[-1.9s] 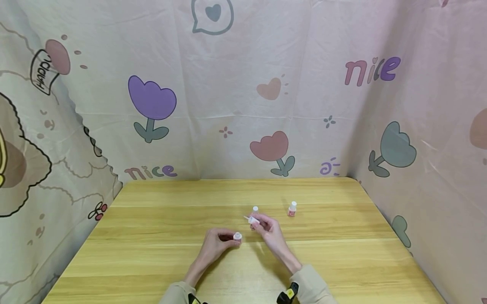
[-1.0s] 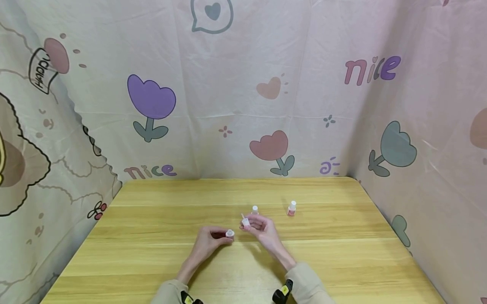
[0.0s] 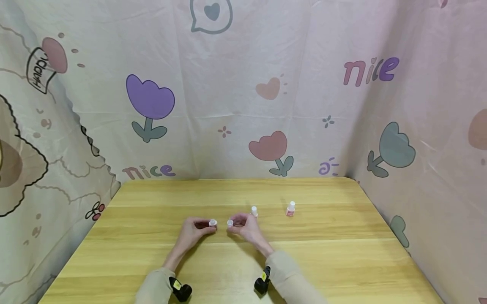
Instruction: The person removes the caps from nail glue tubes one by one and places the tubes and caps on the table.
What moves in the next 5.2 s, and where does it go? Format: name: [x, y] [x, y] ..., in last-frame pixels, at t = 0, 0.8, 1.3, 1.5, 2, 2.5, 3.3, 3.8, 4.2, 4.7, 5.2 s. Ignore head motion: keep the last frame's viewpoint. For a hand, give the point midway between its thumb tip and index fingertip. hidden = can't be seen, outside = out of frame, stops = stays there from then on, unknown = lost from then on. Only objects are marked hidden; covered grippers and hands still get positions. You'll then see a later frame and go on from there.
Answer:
white glue cap with brush: [230, 223] [222, 218] stops
left hand: [210, 228] [205, 222] [204, 221] [203, 220] [202, 220] [196, 223] [218, 233] [238, 227] [243, 222] [247, 220] [249, 219]
right hand: [223, 228] [216, 223] [214, 221] [214, 221] [214, 221] [221, 226] [254, 232] [266, 229] stops

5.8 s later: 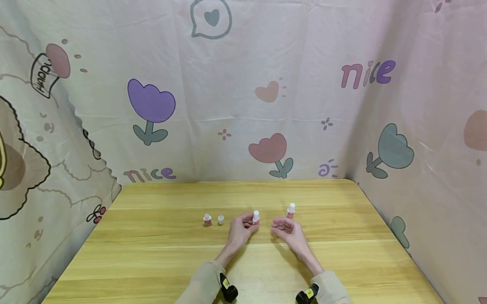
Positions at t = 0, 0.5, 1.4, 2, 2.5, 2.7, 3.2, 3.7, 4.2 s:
pink-labeled nail glue bottle with white cap: [256, 218] [256, 218] [251, 226] [246, 230] stops
left hand: [253, 224] [253, 225] [249, 234] [244, 238] [244, 238] stops
right hand: [269, 229] [269, 229] [265, 231] [261, 232] [258, 233] [256, 233] [253, 233] [244, 234] [241, 234]

